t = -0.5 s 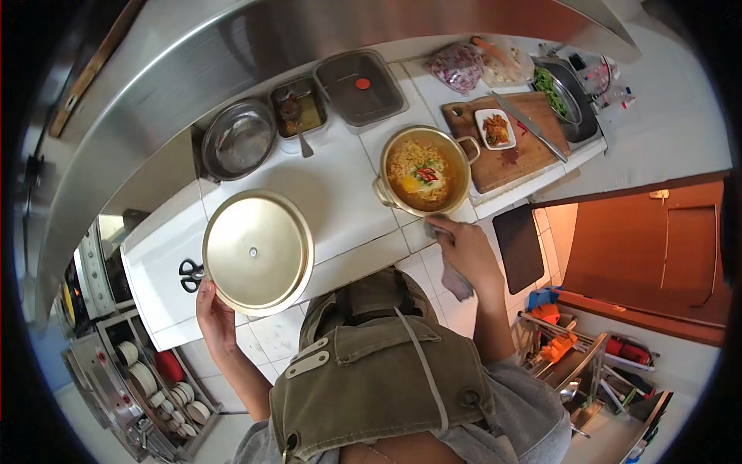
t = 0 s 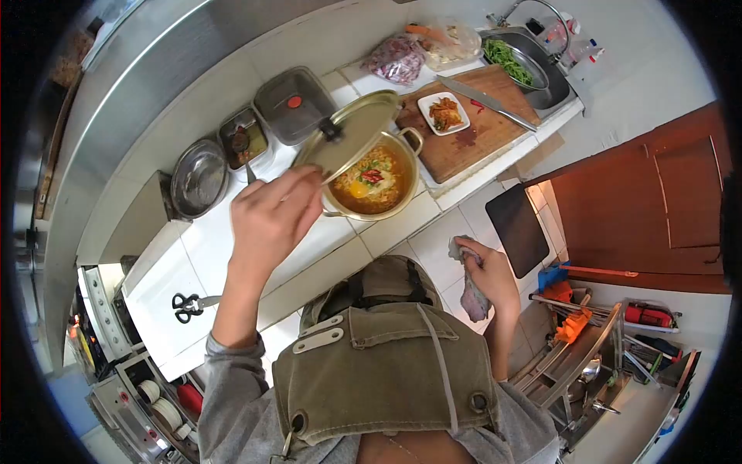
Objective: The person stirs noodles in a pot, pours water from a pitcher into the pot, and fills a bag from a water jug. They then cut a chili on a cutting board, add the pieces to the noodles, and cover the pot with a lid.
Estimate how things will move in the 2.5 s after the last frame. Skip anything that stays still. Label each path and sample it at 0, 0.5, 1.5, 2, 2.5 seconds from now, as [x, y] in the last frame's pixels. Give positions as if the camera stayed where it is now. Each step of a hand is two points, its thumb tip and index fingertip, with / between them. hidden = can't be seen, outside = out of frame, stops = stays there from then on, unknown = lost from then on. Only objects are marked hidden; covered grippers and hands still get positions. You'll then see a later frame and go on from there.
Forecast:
gold pot lid with black knob: [345, 135] [375, 156] [364, 172] [364, 172] hidden
gray cleaning cloth: [472, 288] [489, 279] [369, 53] hidden hidden
left hand: [308, 189]/[308, 178] [338, 193]/[352, 180] [292, 275]/[288, 260] [231, 420]/[222, 414] [202, 446]/[199, 443]
right hand: [469, 256]/[461, 239] [490, 251]/[483, 235] [389, 72]/[391, 51] [226, 398]/[215, 386] [170, 410]/[167, 398]

